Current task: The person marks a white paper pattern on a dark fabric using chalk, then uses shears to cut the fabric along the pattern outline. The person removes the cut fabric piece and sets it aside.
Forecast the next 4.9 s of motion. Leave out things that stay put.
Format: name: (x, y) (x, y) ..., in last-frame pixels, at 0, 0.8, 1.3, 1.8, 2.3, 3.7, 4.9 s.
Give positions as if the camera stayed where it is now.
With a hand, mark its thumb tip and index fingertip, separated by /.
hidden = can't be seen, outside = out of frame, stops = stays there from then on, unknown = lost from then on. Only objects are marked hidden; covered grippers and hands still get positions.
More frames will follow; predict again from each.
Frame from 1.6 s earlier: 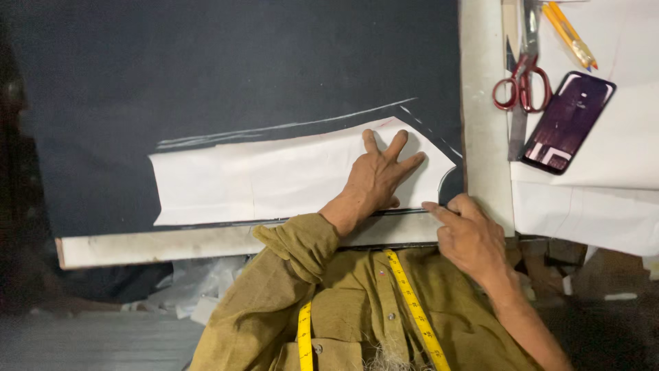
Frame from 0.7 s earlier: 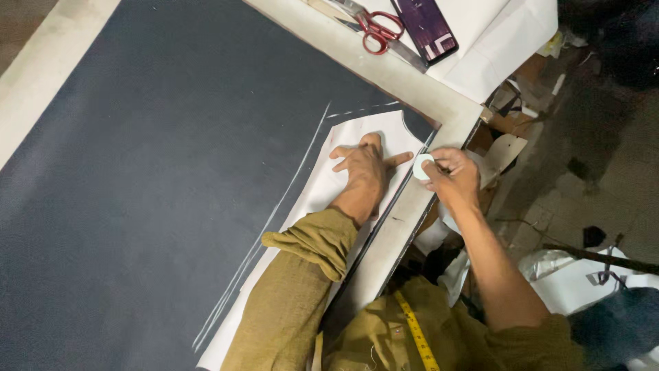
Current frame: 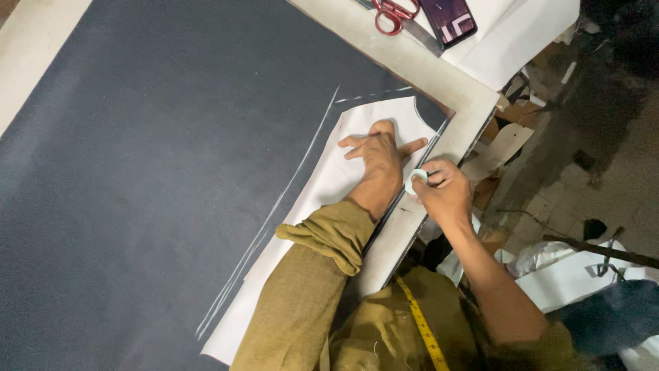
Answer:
pale green tailor's chalk: (415, 181) (407, 222) (392, 235) (378, 247) (368, 254) (332, 315) (358, 289)
left hand: (376, 166)/(418, 137) (370, 209)/(391, 157) (317, 288)/(343, 242) (321, 302)/(363, 233) (326, 280)/(367, 225) (291, 340)/(342, 262) (322, 291)/(355, 251)
right hand: (410, 175)/(419, 167) (395, 223)/(386, 192) (391, 221)/(384, 187) (376, 236)/(383, 224) (365, 244)/(373, 234) (334, 305)/(340, 294) (362, 288)/(362, 272)

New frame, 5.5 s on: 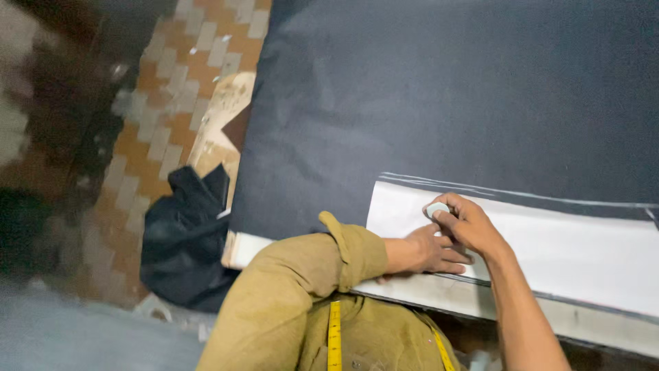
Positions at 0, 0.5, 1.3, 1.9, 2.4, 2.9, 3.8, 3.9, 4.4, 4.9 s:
pale green tailor's chalk: (437, 211) (438, 206) (419, 176) (402, 151) (528, 233) stops
red-handled shears: hidden hidden hidden hidden outside outside outside outside outside (630, 358)
left hand: (424, 276)/(470, 271) (419, 242)/(417, 215) (449, 239)/(439, 203) (446, 251)/(437, 209) (407, 251)/(404, 211) (415, 237)/(413, 201) (609, 291)/(621, 258) (615, 294)/(625, 259) (615, 292)/(631, 261) (613, 289)/(635, 263)
right hand: (434, 212)/(428, 210) (437, 207)/(429, 203) (403, 245)/(382, 249) (429, 148)/(409, 144) (534, 245)/(538, 227) outside outside outside outside (577, 368)/outside

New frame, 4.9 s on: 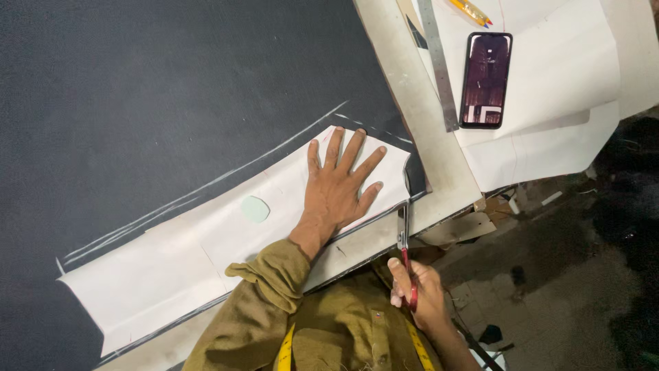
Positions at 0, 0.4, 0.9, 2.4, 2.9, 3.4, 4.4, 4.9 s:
red-handled shears: (404, 245) (415, 256) (426, 253) (406, 238) (387, 236) (385, 226) (374, 214) (378, 218)
left hand: (379, 184)/(382, 149) (381, 189)/(383, 149) (391, 201)/(387, 152) (391, 192)/(387, 152) (389, 191)/(388, 153) (388, 188)/(390, 150) (385, 189)/(388, 153) (380, 189)/(384, 153)
right hand: (395, 261)/(401, 285) (408, 279)/(407, 287) (422, 279)/(429, 293) (399, 256)/(401, 276) (380, 248)/(380, 272) (382, 230)/(376, 255) (373, 222)/(364, 242) (375, 226)/(368, 243)

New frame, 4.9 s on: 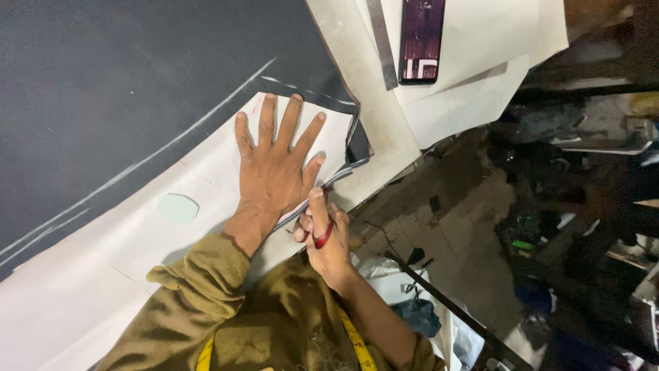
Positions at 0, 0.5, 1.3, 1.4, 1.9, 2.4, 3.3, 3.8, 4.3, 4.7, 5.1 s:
red-handled shears: (325, 192) (392, 218) (404, 163) (442, 181) (434, 158) (385, 116) (393, 112) (392, 111) (382, 104) (377, 98) (365, 91)
small dark fabric scrap: (358, 142) (358, 142) (346, 136) (405, 151) hidden hidden hidden hidden hidden hidden hidden
left hand: (320, 157)/(320, 116) (324, 161)/(316, 112) (315, 154)/(302, 106) (317, 153)/(305, 105) (308, 147)/(299, 105) (320, 129)/(273, 94) (326, 124)/(276, 90) (326, 123)/(277, 89) (328, 122)/(275, 90) (333, 121)/(273, 91) (334, 120)/(270, 93)
right hand: (320, 196)/(314, 213) (385, 242)/(395, 248) (420, 180)/(431, 184) (452, 191)/(450, 203) (459, 162)/(452, 176) (400, 132)/(412, 136) (406, 132)/(417, 136) (404, 132)/(419, 135) (397, 125)/(409, 128) (393, 123)/(409, 123) (376, 115)/(395, 114)

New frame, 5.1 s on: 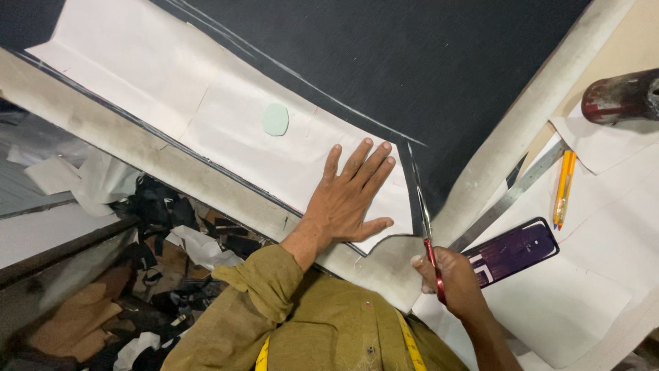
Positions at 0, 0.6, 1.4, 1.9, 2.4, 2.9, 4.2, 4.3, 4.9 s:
red-handled shears: (427, 237) (427, 211) (473, 178) (473, 174) (477, 172) (472, 174) (449, 159) (450, 159) (439, 150)
left hand: (393, 220)/(389, 159) (397, 226)/(390, 160) (393, 218)/(392, 165) (393, 220)/(390, 168) (394, 222)/(390, 169) (394, 222)/(390, 168) (321, 144)/(295, 107) (324, 146)/(302, 104) (329, 148)/(311, 104)
right hand: (413, 257)/(422, 275) (413, 231)/(418, 248) (471, 207)/(499, 208) (479, 205)/(506, 202) (484, 204)/(510, 196) (473, 208)/(510, 205) (456, 197)/(490, 190) (460, 196)/(494, 190) (442, 186)/(463, 175)

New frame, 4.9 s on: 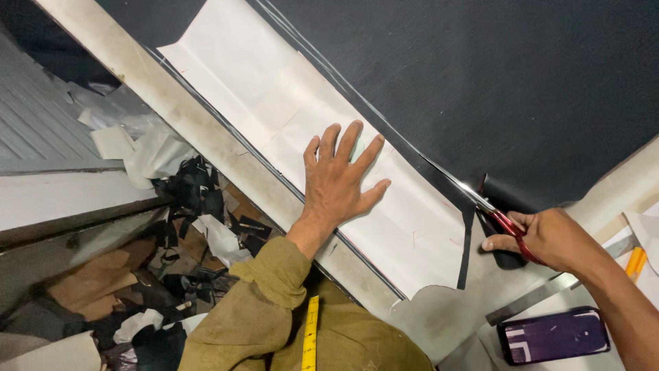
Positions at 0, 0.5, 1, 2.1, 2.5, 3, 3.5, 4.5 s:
red-handled shears: (489, 209) (470, 191) (443, 173) (427, 153) (431, 153) (443, 164) (422, 152) (380, 107)
left hand: (385, 184)/(380, 140) (388, 183)/(379, 138) (390, 182)/(368, 134) (395, 183)/(371, 136) (347, 129)/(352, 114) (347, 144)/(332, 78) (348, 149)/(331, 81) (348, 152)/(325, 80)
right hand: (487, 247)/(508, 240) (455, 226)/(475, 226) (440, 206)/(471, 215) (419, 191)/(452, 190) (424, 192)/(460, 190) (436, 198)/(465, 202) (416, 182)/(440, 190) (373, 135)/(398, 146)

